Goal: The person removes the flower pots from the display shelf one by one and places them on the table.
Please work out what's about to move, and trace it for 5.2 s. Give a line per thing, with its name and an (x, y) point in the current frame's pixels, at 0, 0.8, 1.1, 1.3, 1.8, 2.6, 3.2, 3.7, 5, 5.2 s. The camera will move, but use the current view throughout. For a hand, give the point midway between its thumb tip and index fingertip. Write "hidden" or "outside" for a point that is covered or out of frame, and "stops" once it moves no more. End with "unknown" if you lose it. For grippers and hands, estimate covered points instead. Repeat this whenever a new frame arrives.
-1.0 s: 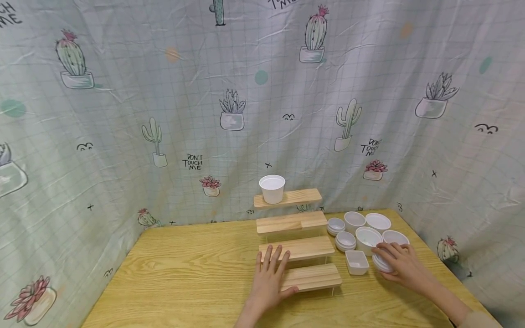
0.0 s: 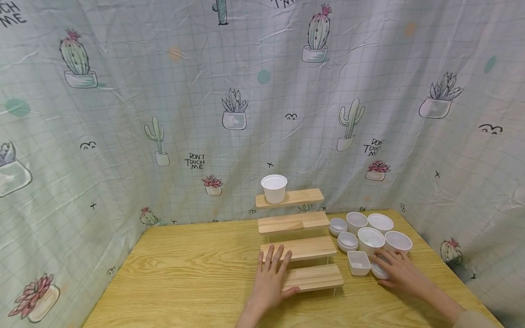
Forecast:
right hand: (373, 272) (372, 270) (373, 268) (369, 262) (349, 250) (311, 227) (291, 210) (276, 194) (260, 188) (260, 188)

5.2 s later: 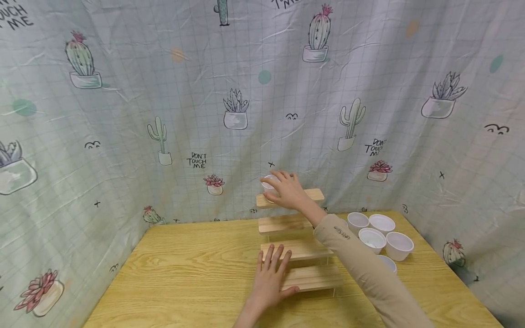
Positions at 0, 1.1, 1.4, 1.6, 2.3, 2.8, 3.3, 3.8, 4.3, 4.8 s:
tall white round pot: (272, 188) (277, 190) (285, 194) (289, 197) (310, 215) (327, 229) (345, 241) (362, 248) (385, 254) (404, 258)
right hand: (261, 187) (266, 192) (272, 196) (277, 199) (298, 217) (315, 231) (332, 244) (348, 248) (371, 253) (392, 256)

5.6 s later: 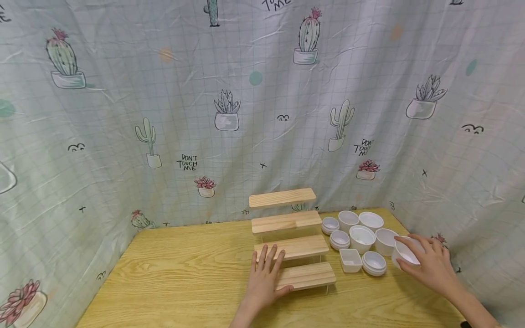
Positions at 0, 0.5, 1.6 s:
right hand: (396, 251) (396, 252) (389, 259)

